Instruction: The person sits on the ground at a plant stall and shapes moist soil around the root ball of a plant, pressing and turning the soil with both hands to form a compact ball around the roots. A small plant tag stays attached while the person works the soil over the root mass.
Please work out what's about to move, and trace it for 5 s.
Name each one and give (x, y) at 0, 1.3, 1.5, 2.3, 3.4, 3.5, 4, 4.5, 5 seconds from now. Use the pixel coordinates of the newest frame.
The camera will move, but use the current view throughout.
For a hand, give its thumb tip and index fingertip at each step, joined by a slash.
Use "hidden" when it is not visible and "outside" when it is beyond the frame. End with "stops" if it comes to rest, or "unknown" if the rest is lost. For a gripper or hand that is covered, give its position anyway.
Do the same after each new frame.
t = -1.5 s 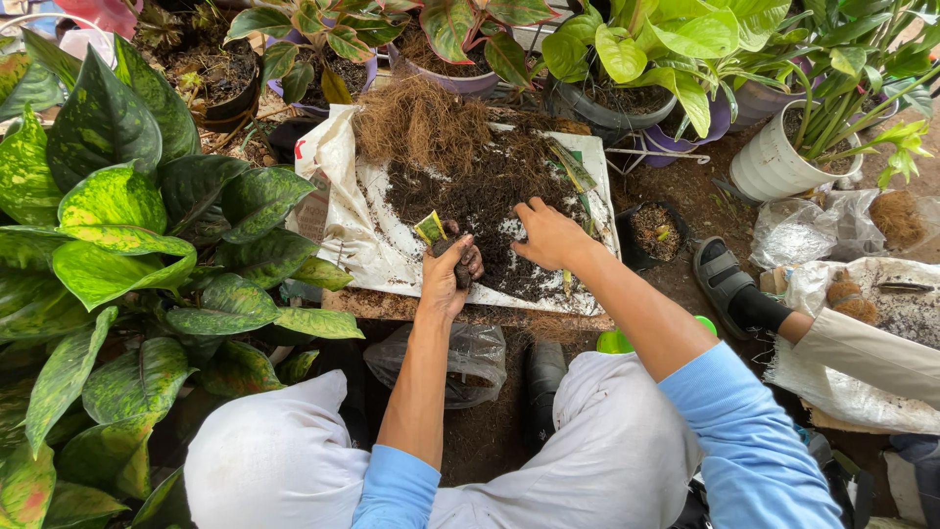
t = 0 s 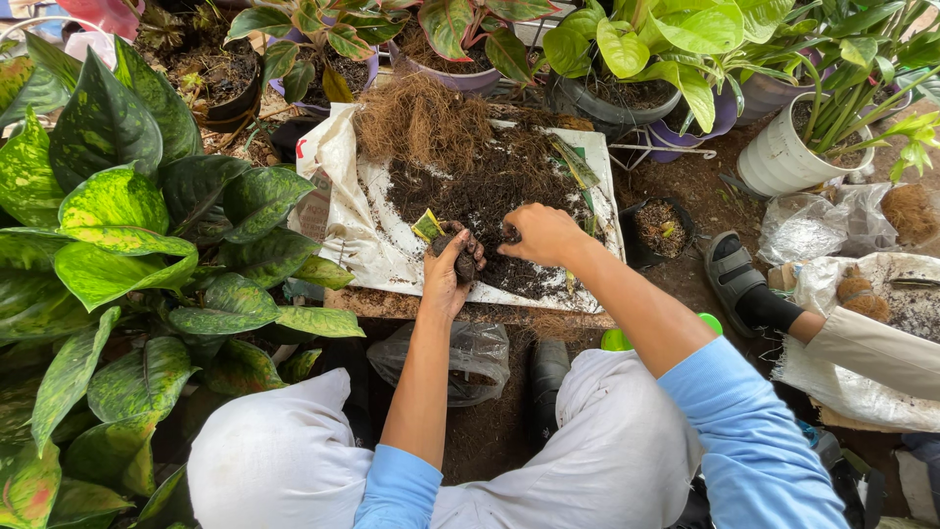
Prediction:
right hand: (503, 253)/(515, 236) (519, 273)/(545, 265) (510, 281)/(527, 257) (508, 248)/(511, 236) (480, 249)/(486, 233) (478, 253)/(486, 238) (485, 238)/(500, 232) (498, 268)/(517, 240) (490, 271)/(496, 240)

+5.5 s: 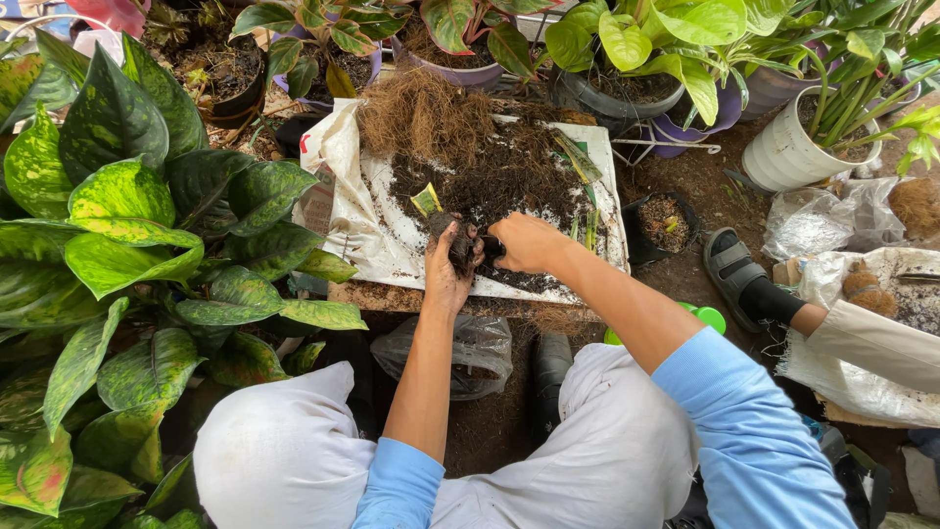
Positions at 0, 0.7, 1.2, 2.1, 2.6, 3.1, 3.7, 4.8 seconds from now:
left hand: (452, 225)/(457, 220) (454, 223)/(458, 214) (461, 229)/(465, 217) (461, 228)/(464, 218) (461, 227)/(466, 217) (461, 227)/(464, 216) (462, 227)/(462, 218) (474, 231)/(466, 217)
right hand: (498, 266)/(504, 242) (486, 240)/(484, 228) (493, 232)/(485, 222) (492, 233)/(490, 229) (487, 233)/(488, 226) stops

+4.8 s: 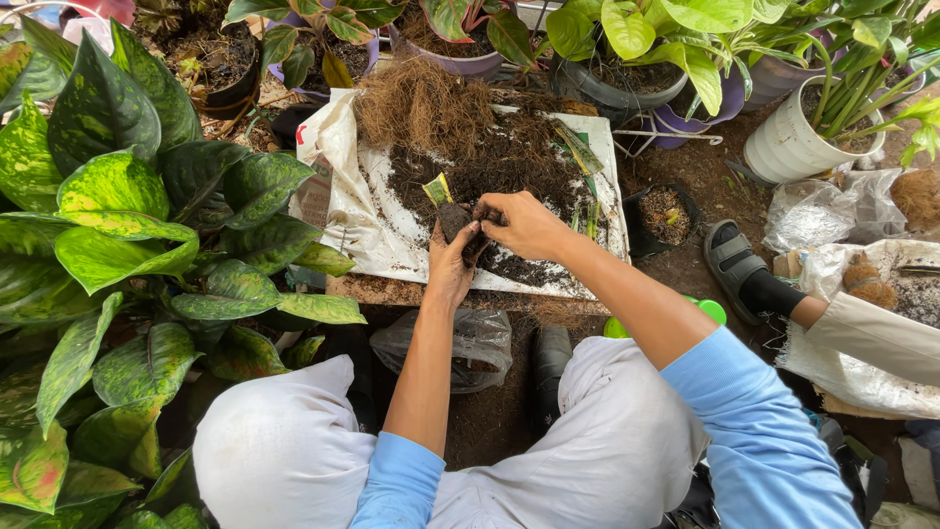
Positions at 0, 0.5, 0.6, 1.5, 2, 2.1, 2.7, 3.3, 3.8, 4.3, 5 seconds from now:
right hand: (482, 225)/(481, 217) (487, 218)/(487, 208) (489, 218)/(492, 212) (485, 225)/(487, 214) (515, 201)/(513, 200) (519, 213)/(515, 213) (511, 276)/(524, 250) (515, 219)/(520, 213) (495, 238)/(488, 219) (487, 235)/(498, 220) (517, 240)/(522, 197)

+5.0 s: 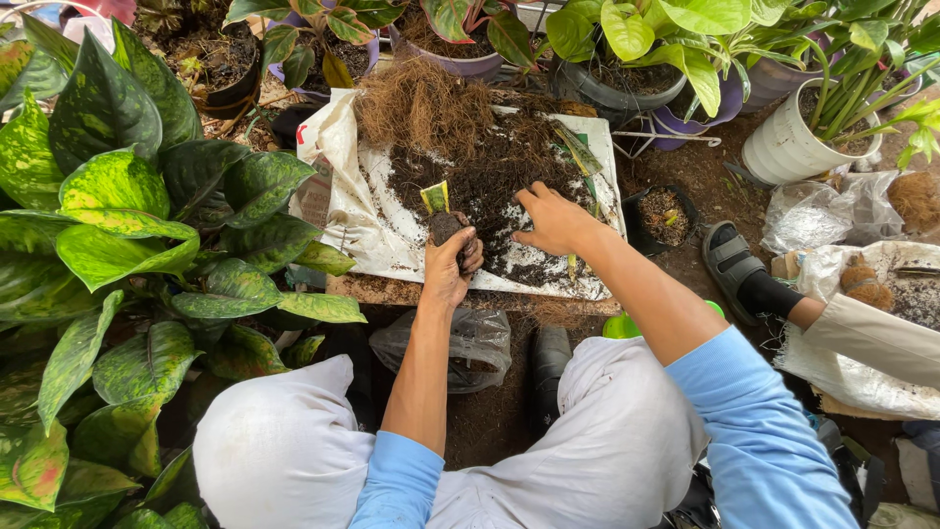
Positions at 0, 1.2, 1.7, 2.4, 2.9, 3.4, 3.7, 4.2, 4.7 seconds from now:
right hand: (517, 240)/(521, 197) (499, 223)/(504, 185) (493, 223)/(485, 186) (499, 234)/(502, 212) (514, 237)/(505, 221) (516, 225)/(511, 221) (523, 217)/(516, 200) (502, 253)/(505, 220) (508, 235)/(507, 224)

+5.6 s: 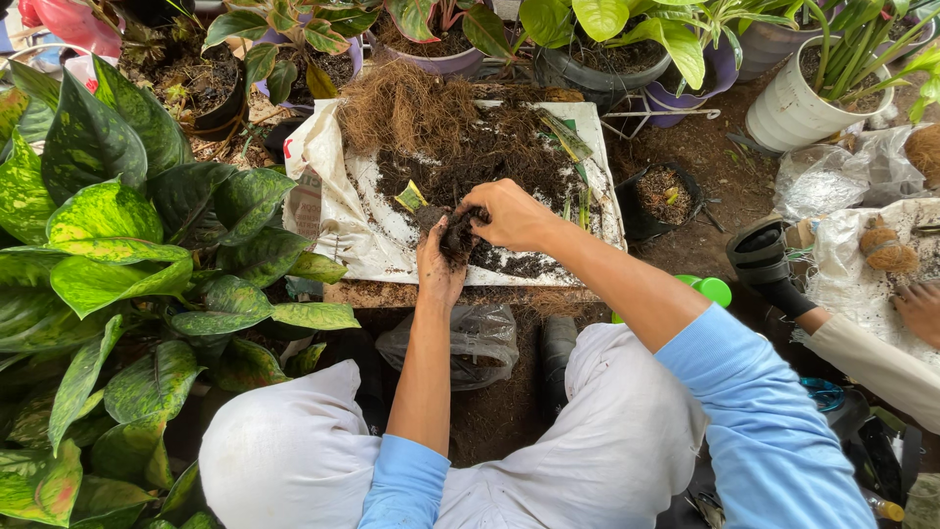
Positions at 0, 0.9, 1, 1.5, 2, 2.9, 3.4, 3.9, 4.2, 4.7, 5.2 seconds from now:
left hand: (439, 220)/(450, 217) (444, 217)/(453, 215) (443, 220)/(449, 215) (440, 220)/(451, 217) (464, 232)/(453, 216) (453, 221)/(449, 225) (452, 223)/(443, 220) (437, 219)/(446, 217) (440, 219)/(444, 219) (459, 226)/(446, 212) (458, 225)/(444, 215)
right hand: (472, 226)/(462, 211) (476, 226)/(467, 216) (479, 221)/(471, 210) (467, 234)/(467, 210) (474, 217)/(471, 199) (494, 245)/(516, 224) (496, 249)/(495, 231) (469, 229)/(465, 216) (469, 245)/(468, 232) (475, 240)/(476, 214) (482, 222)/(481, 211)

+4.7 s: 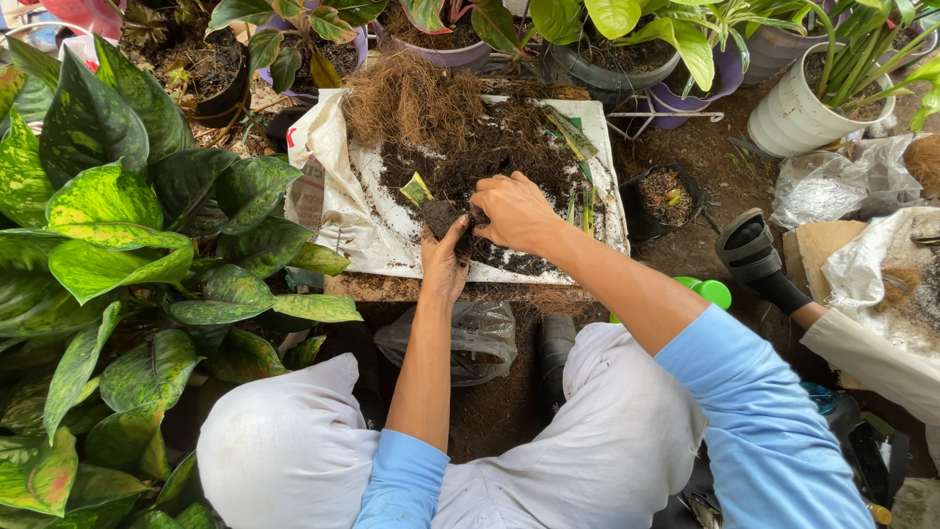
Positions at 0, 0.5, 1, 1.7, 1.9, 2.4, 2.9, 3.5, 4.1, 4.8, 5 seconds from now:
left hand: (463, 221)/(450, 207) (462, 220)/(448, 210) (454, 216)/(456, 229) (474, 220)/(466, 209) (468, 216)/(462, 208) (475, 219)/(468, 217) (453, 216)/(449, 217) (455, 221)/(445, 207) (444, 215)/(452, 215) (452, 211)/(452, 209) (444, 211)/(461, 208)
right hand: (479, 236)/(481, 210) (487, 218)/(486, 207) (493, 222)/(494, 210) (500, 225)/(503, 209) (504, 228)/(506, 213) (501, 231)/(502, 211) (500, 236)/(502, 216) (483, 226)/(489, 213) (472, 232)/(486, 218) (494, 229)/(497, 212) (495, 228)/(498, 210)

